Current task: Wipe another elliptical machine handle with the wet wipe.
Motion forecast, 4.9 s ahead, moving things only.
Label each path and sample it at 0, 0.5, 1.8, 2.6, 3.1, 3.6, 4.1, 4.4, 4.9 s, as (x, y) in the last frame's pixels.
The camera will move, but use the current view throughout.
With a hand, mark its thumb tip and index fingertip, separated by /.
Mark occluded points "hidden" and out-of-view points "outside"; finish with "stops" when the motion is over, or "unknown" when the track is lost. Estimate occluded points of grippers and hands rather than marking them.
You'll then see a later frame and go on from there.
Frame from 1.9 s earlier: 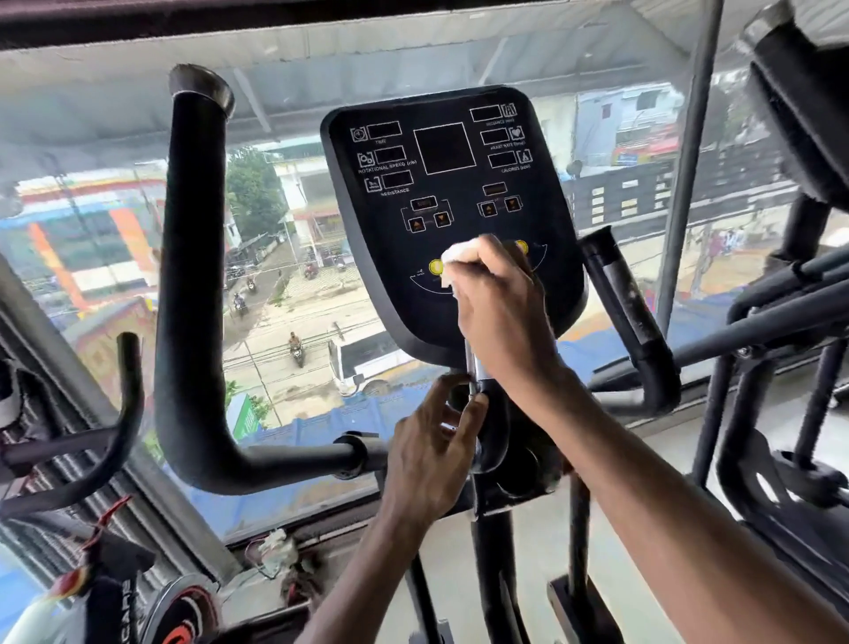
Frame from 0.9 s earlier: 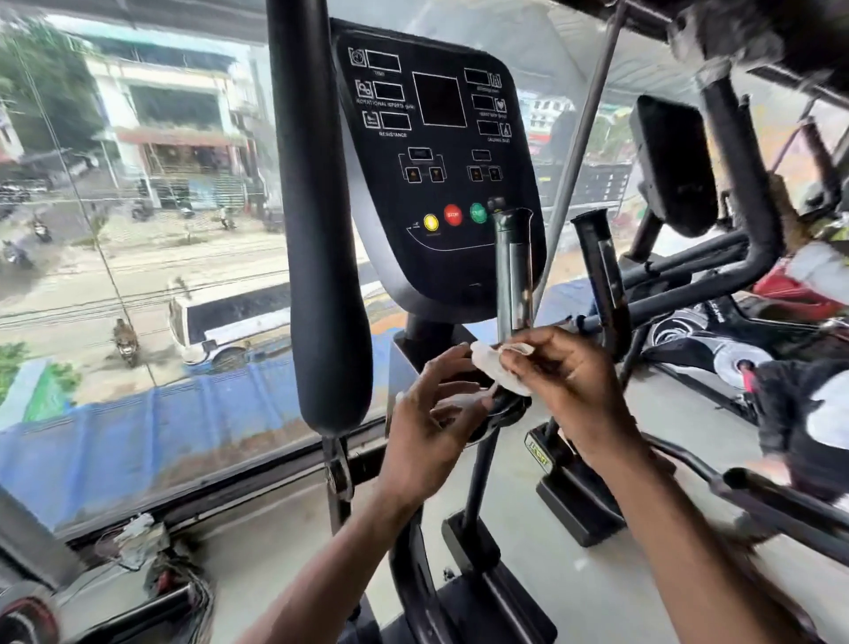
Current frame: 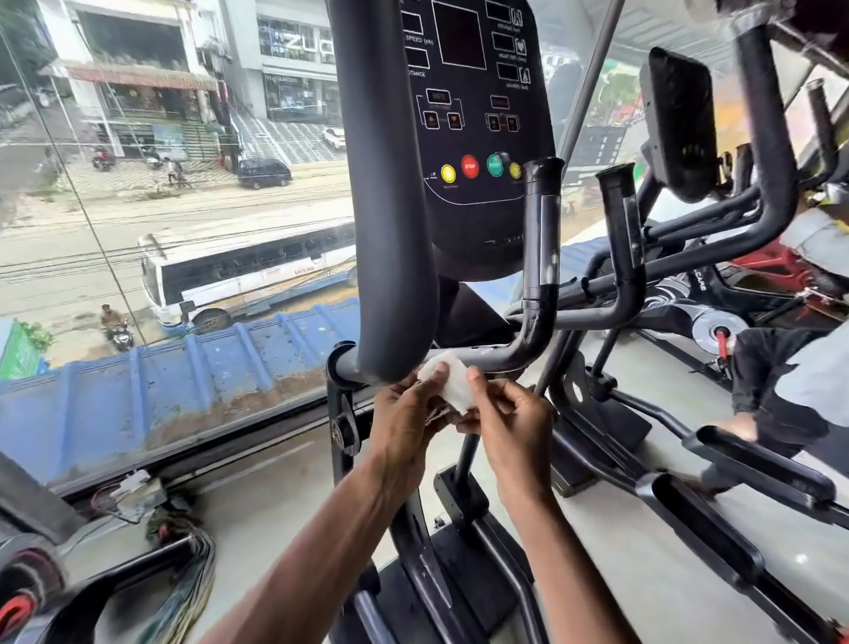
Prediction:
white wet wipe: (451, 382) (422, 369) (421, 349) (429, 351) (411, 353) (413, 345) (450, 351) (465, 347) (483, 345)
left hand: (447, 369)/(452, 370) (411, 363)/(409, 364) (417, 361)/(426, 349) (434, 363)/(433, 347) (404, 381)/(410, 357) (404, 360)/(417, 353) (446, 374)/(446, 349) (463, 374)/(464, 346) (481, 369)/(476, 346)
right hand: (467, 374)/(463, 387) (484, 391)/(475, 399) (504, 377)/(507, 376) (497, 374)/(510, 370) (499, 375)/(508, 370) (498, 374)/(509, 368) (499, 374)/(515, 355) (511, 371)/(515, 354) (537, 361)/(516, 350)

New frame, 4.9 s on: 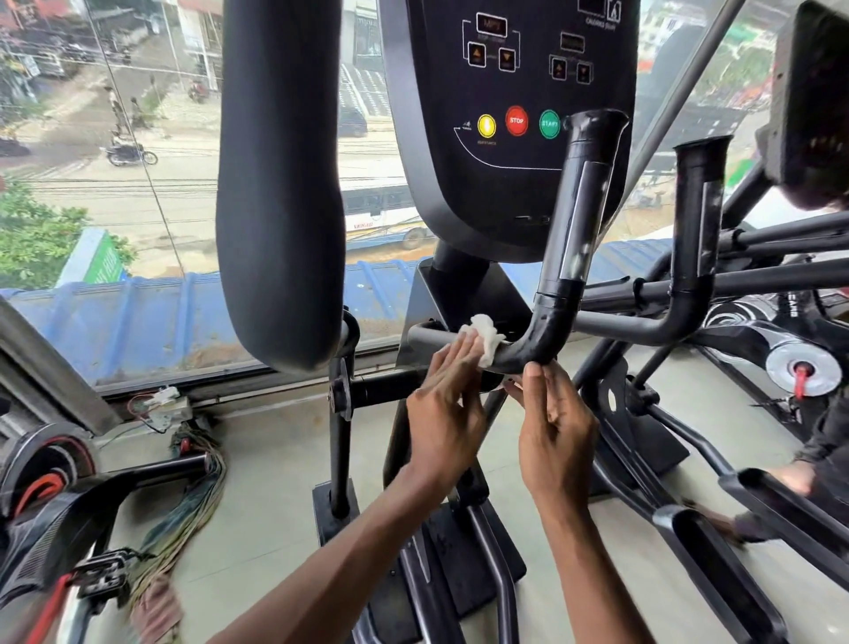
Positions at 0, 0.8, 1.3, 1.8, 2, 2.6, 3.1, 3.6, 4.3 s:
white wet wipe: (484, 337) (512, 346) (530, 314) (536, 309) (501, 348) (448, 330) (451, 337) (419, 340) (544, 295)
left hand: (475, 364)/(476, 337) (498, 370)/(507, 344) (510, 334)/(515, 321) (520, 329)/(521, 312) (485, 372)/(495, 365) (436, 354)/(444, 333) (440, 357)/(441, 342) (415, 353)/(422, 347) (536, 316)/(548, 305)

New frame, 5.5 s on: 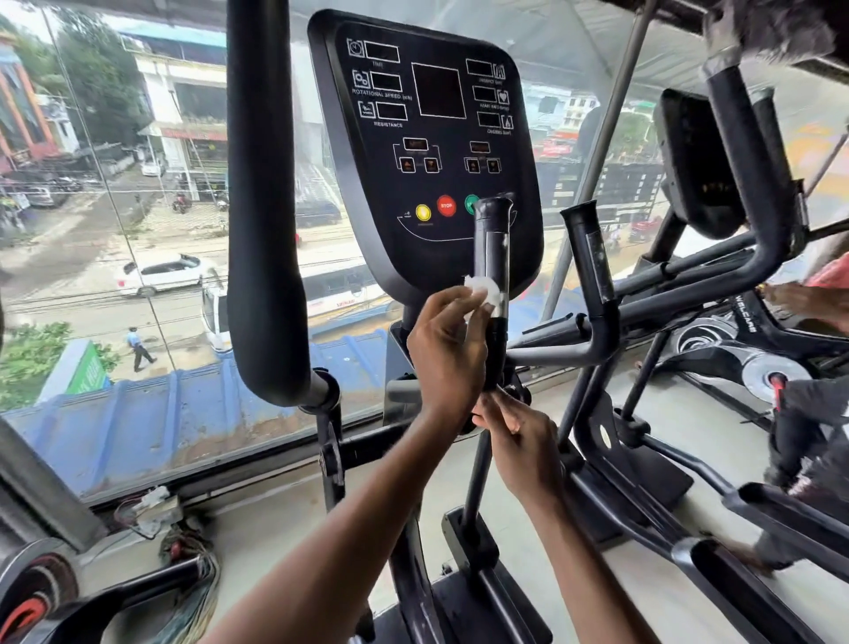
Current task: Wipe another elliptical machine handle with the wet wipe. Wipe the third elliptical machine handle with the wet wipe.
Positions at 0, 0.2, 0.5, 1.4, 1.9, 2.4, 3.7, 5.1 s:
white wet wipe: (483, 292) (485, 223) (478, 247) (475, 330) (488, 353) (490, 365) (450, 480) hidden
left hand: (480, 300)/(482, 289) (479, 240)/(479, 226) (476, 266)/(474, 253) (471, 340)/(481, 334) (480, 374)/(486, 359) (475, 379)/(482, 368) (446, 468)/(450, 470) unknown
right hand: (484, 394)/(467, 389) (484, 395)/(470, 386) (483, 396)/(471, 382) (483, 398)/(477, 375) (486, 401)/(481, 370) (486, 399)/(479, 374) (463, 481)/(472, 469) unknown

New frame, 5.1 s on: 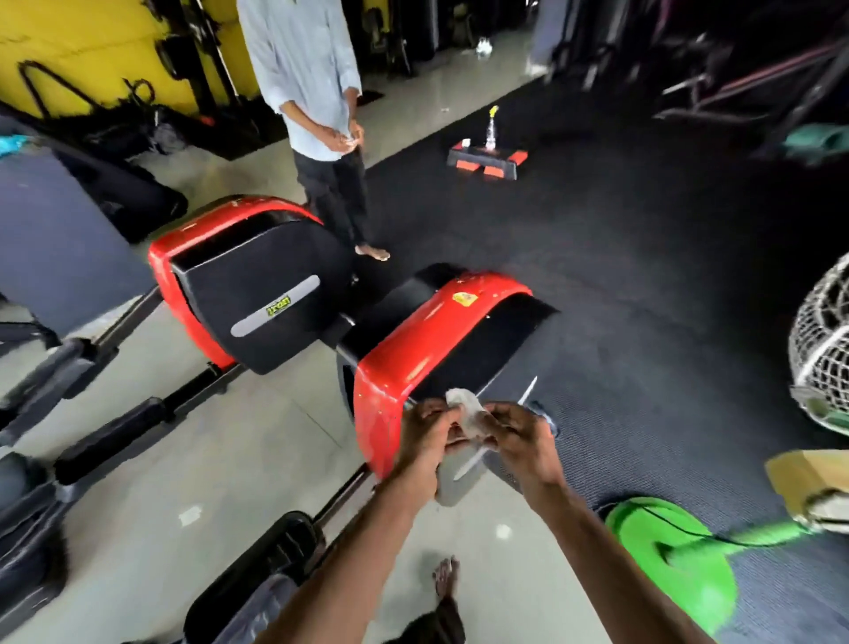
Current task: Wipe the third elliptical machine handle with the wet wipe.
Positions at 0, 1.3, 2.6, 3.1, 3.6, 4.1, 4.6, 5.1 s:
white wet wipe: (466, 410) (529, 183) (338, 170) (252, 204) (82, 261) outside outside outside
left hand: (461, 415)/(463, 410) (527, 179)/(525, 184) (336, 169)/(341, 174) (248, 197)/(250, 201) (66, 244)/(61, 261) outside outside outside
right hand: (476, 420)/(477, 420) (534, 181)/(534, 185) (340, 166)/(333, 171) (246, 208)/(246, 209) (63, 263)/(59, 262) outside outside outside

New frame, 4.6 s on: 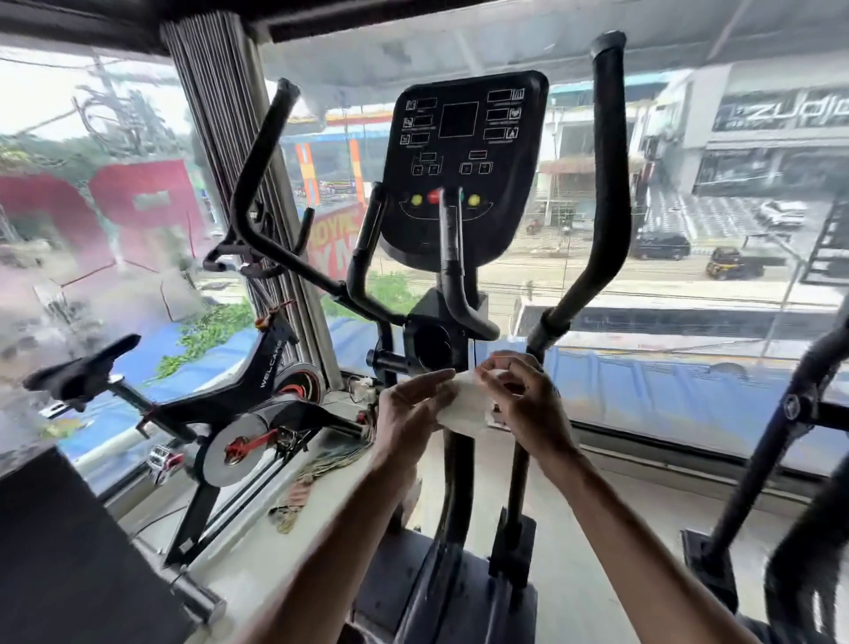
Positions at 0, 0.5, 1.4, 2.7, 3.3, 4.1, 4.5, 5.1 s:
white wet wipe: (466, 402) (463, 329) (451, 264) (442, 255) (445, 251) (440, 251) (442, 222) (444, 217)
left hand: (460, 391)/(459, 375) (459, 315)/(456, 310) (442, 259)/(440, 256) (443, 270)/(453, 262) (442, 274)/(451, 264) stops
right hand: (473, 371)/(475, 372) (469, 314)/(466, 311) (461, 264)/(465, 262) (450, 254)/(448, 245) (451, 253)/(450, 250) (448, 243)/(445, 238) (446, 215)/(447, 216) (449, 205)/(446, 203)

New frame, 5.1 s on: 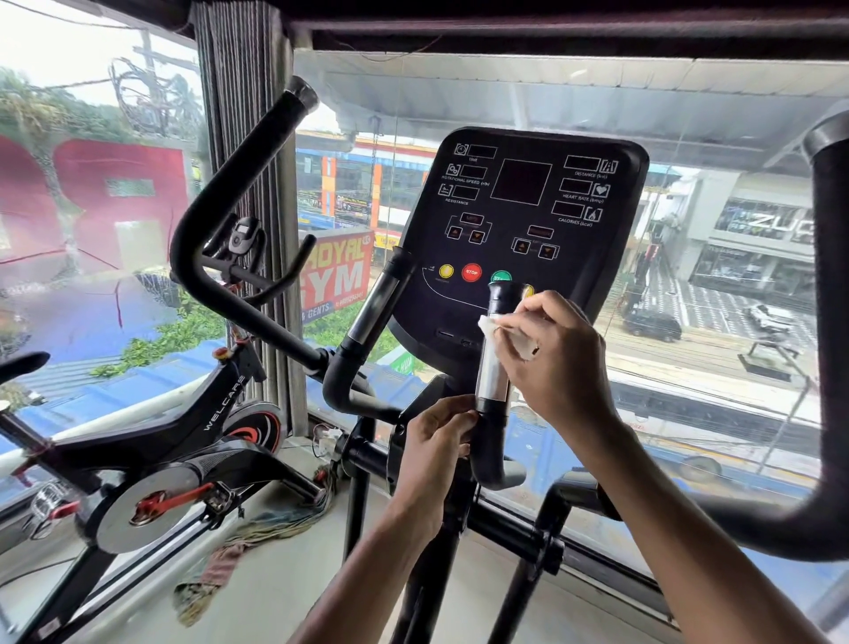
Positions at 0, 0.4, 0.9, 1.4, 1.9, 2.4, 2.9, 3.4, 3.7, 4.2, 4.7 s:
white wet wipe: (496, 331) (494, 296) (481, 297) (471, 360) (498, 297) (484, 398) (488, 362) (493, 325) (497, 321) (486, 304) (502, 273)
right hand: (507, 316)/(503, 310) (508, 303)/(505, 302) (493, 300)/(488, 306) (479, 353)/(481, 359) (517, 304)/(515, 299) (505, 397)/(505, 388) (504, 358)/(503, 350) (505, 326)/(505, 329) (506, 330)/(508, 327) (502, 303)/(503, 304) (523, 265)/(515, 273)

